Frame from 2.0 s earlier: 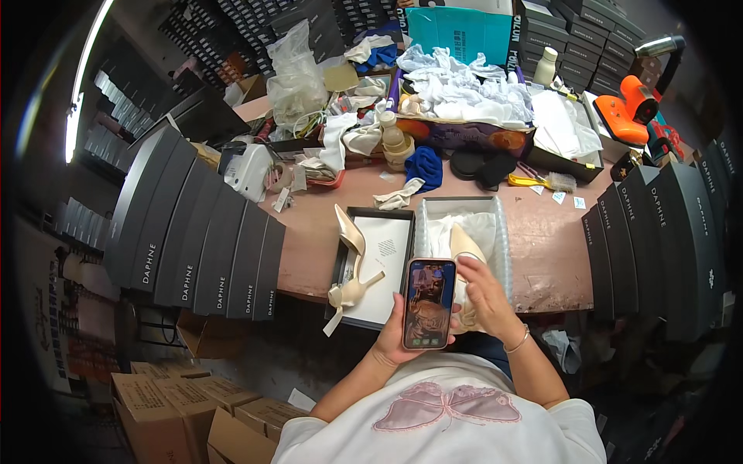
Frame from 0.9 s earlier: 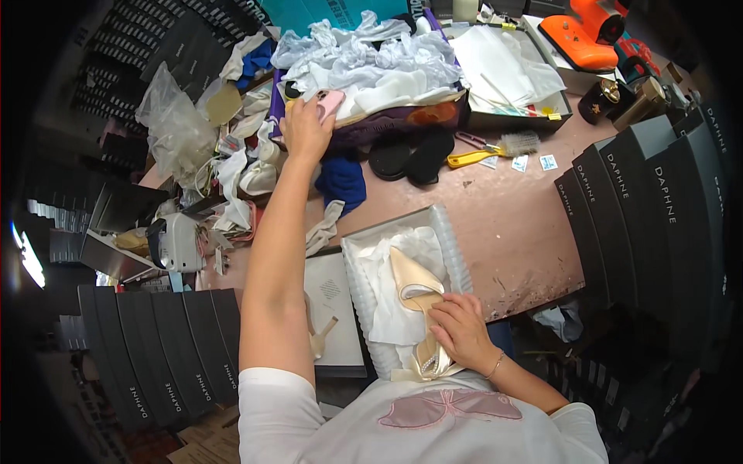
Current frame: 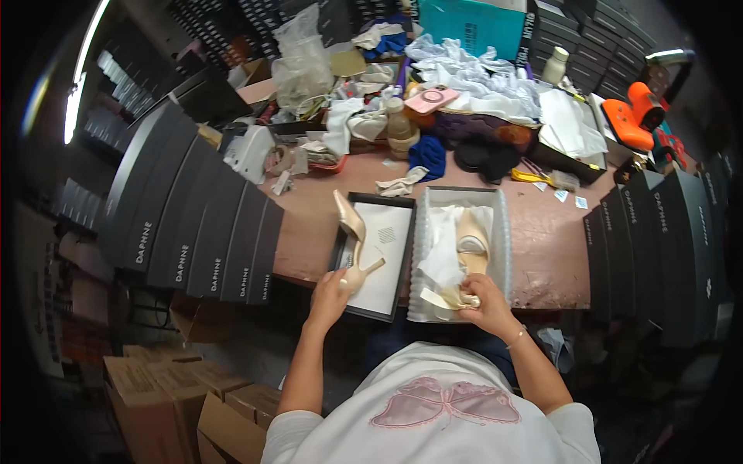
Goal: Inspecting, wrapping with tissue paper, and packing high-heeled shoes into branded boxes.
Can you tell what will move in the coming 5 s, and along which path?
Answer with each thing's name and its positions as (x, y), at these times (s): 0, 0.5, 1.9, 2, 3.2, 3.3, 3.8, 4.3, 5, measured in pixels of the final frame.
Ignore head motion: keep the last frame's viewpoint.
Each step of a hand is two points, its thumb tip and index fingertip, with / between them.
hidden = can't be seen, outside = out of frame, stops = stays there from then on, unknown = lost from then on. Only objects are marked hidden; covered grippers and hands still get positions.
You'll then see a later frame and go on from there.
cream high-heeled shoe: (355, 247) (379, 237) (414, 291) (412, 290) (387, 241) stops
cream high-heeled shoe: (471, 258) (473, 257) (459, 288) (458, 287) (428, 308) (427, 307) (411, 298) stops
white shoe toe insert: hidden hidden hidden hidden hidden hidden (404, 282) (414, 290) (479, 248)
white folded shoe stuffing: (470, 244) (470, 244) hidden hidden (425, 288) (424, 294) (468, 262) (470, 251) (470, 251)
left hand: (344, 286)/(341, 272) (359, 264)/(361, 241) (404, 279)/(434, 276) (404, 283)/(433, 279) (407, 298)/(426, 288) (404, 302)/(423, 289) (380, 282)/(415, 280) (384, 288)/(411, 279) (386, 253)/(403, 246)
right hand: (459, 311)/(467, 296) (467, 321)/(467, 294) (471, 278)/(449, 272) (468, 284)/(448, 275) (424, 304)/(428, 280) (427, 312)/(429, 288) (465, 277)/(470, 252) (432, 304)/(435, 298) (393, 316)/(403, 292)

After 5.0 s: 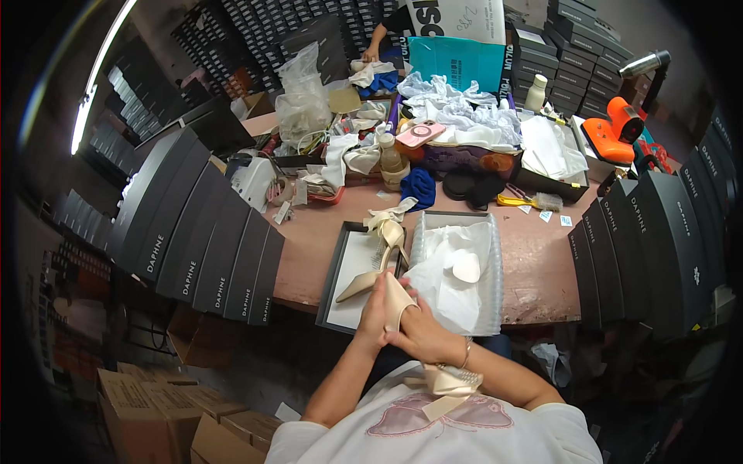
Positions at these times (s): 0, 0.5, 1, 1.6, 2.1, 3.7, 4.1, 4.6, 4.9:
cream high-heeled shoe: (404, 319) (409, 322) (423, 331) (409, 335) (407, 329) (404, 318) (408, 329) (408, 325) (413, 325)
white shoe toe insert: (466, 268) (466, 268) (466, 268) (466, 268) (467, 270) (408, 332) (407, 317) (404, 309) hidden
white folded shoe stuffing: (456, 272) (456, 272) (456, 272) (456, 272) (456, 272) (456, 272) (456, 272) (477, 284) (409, 314)
left hand: (379, 276)/(395, 270) (390, 286)/(390, 273) (408, 286)/(407, 274) (381, 309)/(406, 302) (376, 311)/(411, 307) (384, 323)/(398, 311) (401, 326)/(407, 310) (404, 315)/(424, 321) (403, 318)/(414, 308)
right hand: (386, 332)/(395, 312) (386, 333)/(388, 309) (404, 323)/(406, 290) (395, 333)/(401, 308) (474, 274)/(474, 280) (412, 359)/(414, 353) (421, 320)/(423, 302) (473, 293)/(475, 282) (419, 312)/(417, 295)

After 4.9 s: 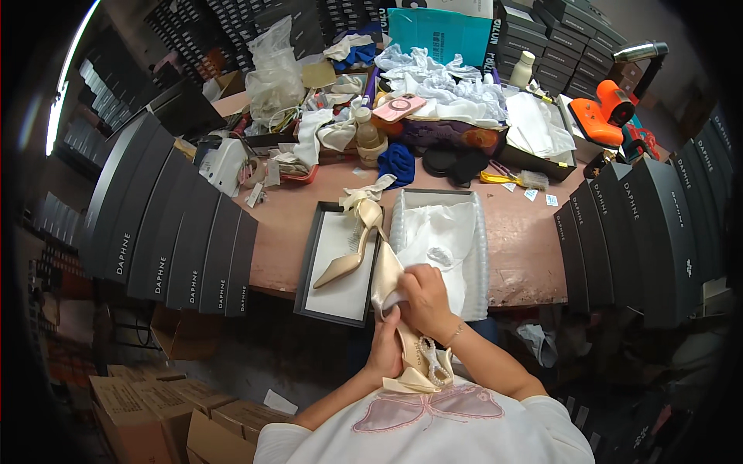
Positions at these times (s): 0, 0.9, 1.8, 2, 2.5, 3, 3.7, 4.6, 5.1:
cream high-heeled shoe: (356, 245) (356, 245) (363, 230) (353, 220) (388, 279) (390, 276) (412, 327) (412, 327) (413, 335)
cream high-heeled shoe: (397, 311) (404, 312) (443, 257) (475, 228) (435, 272) (446, 263) (436, 241) stops
left hand: (386, 304)/(397, 293) (391, 300)/(420, 308) (366, 250)/(357, 248) (360, 253)/(356, 249) (382, 296)/(396, 282) (388, 308)/(383, 274) (415, 317)/(421, 315) (414, 323)/(416, 327) (397, 316)/(402, 317)
right hand: (403, 298)/(400, 280) (405, 293)/(411, 259) (467, 286)/(472, 273) (478, 266)/(485, 252) (452, 270)/(440, 254) (449, 257)/(460, 224) (436, 290)/(423, 270) (430, 300)/(425, 276) (442, 279)/(417, 269)

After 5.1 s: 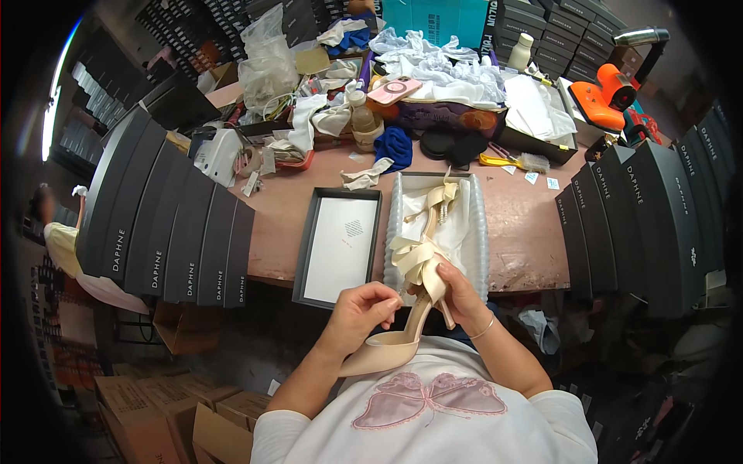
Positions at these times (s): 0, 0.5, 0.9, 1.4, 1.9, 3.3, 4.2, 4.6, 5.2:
cream high-heeled shoe: (412, 321) (431, 352) (422, 349) (454, 316) (483, 319) (480, 366) (478, 369) (478, 370) (473, 343)
small metal thread snips: (500, 151) (500, 151) (500, 151) (500, 151) hidden (449, 343) (451, 341) (452, 341) (499, 219)
left hand: (396, 302)/(400, 303) (417, 299)/(420, 282) (407, 322)/(412, 313) (425, 331)/(429, 309) (440, 328)/(447, 314) (428, 349)/(437, 355) (428, 351)/(433, 354) (429, 351)/(434, 355) (419, 338)/(432, 332)
right hand: (441, 263)/(416, 254) (409, 284)/(389, 293) (404, 312)/(397, 318) (503, 174)/(502, 171) (514, 157)/(516, 154) (462, 352)/(452, 341) (459, 353)/(451, 342) (459, 353)/(453, 343) (510, 241)/(516, 222)

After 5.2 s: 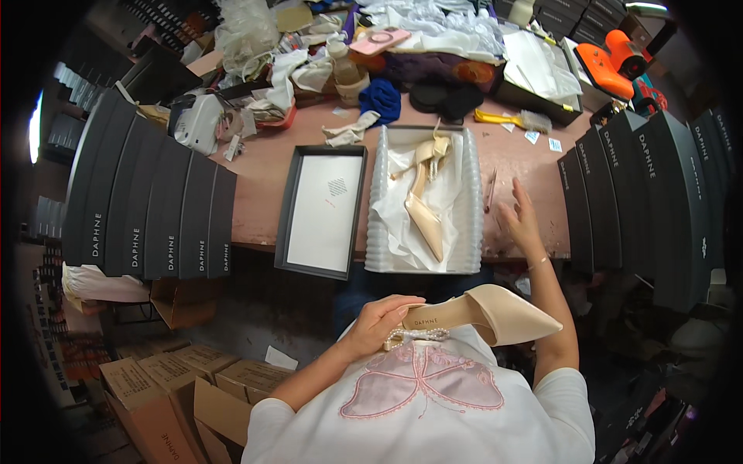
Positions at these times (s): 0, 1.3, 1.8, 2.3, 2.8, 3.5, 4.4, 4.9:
cream high-heeled shoe: (462, 316) (411, 221) (493, 260) (543, 211) (465, 248) (395, 221) (555, 193) (557, 197)
white tissue shoe bag: (397, 212) (397, 212) (403, 197) (395, 89) (338, 149) (386, 159) (557, 196) (560, 194)
white tissue shoe bag: hidden hidden (455, 182) (455, 182) (455, 182) (455, 182) (433, 191) (415, 202)
left hand: (403, 309)/(419, 301) (411, 209)/(425, 212) (399, 165)/(403, 157) (399, 67)/(415, 60) (332, 167)/(321, 168) (375, 263)/(390, 235) (458, 143)/(458, 121) (394, 178)/(393, 169)
right hand: (506, 204)/(513, 183) (512, 261)/(529, 188) (542, 311)/(519, 279) (578, 254)/(559, 226) (560, 255)/(502, 243) (382, 245)/(374, 221) (552, 232)/(553, 222) (523, 227)/(543, 209)

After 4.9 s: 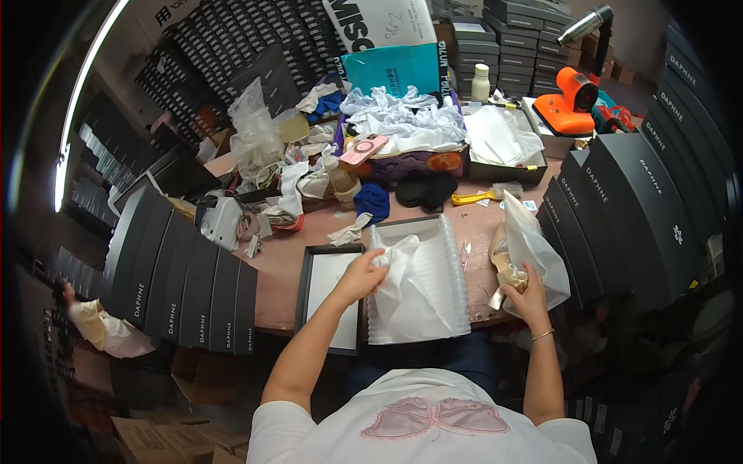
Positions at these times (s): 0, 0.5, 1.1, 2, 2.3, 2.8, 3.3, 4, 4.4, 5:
cream high-heeled shoe: (532, 253) (524, 256) (514, 260) (514, 260) (514, 260) (514, 260) (514, 260) (514, 260) (535, 246) (377, 301)
cream high-heeled shoe: (505, 264) (500, 251) (423, 299) (411, 275) (404, 275) (329, 294) (410, 285) (436, 301) hidden hidden
white tissue shoe bag: (534, 249) (514, 257) (514, 257) (514, 257) (514, 257) (514, 257) (514, 257) (514, 257) (533, 243) (377, 303)
white tissue shoe bag: (409, 284) (376, 223) (349, 266) (401, 265) (396, 276) (329, 289) (407, 288) (427, 292) (426, 311) hidden
left hand: (386, 266)/(386, 259) (351, 203)/(340, 208) (343, 290)/(336, 287) (431, 353)/(428, 349) (430, 352)/(433, 345) (321, 321)/(323, 306) (372, 345)/(383, 355) (424, 297)/(415, 287) (429, 270)/(432, 271) (356, 326)/(344, 283)
right hand: (506, 287)/(524, 267) (551, 313)/(539, 292) (486, 286)/(453, 291) (410, 318)/(411, 292) (399, 315)/(400, 288) (379, 339)/(373, 307) (419, 303)/(427, 297) (521, 275)/(515, 259) (538, 216)/(536, 206) (446, 323)/(448, 271)

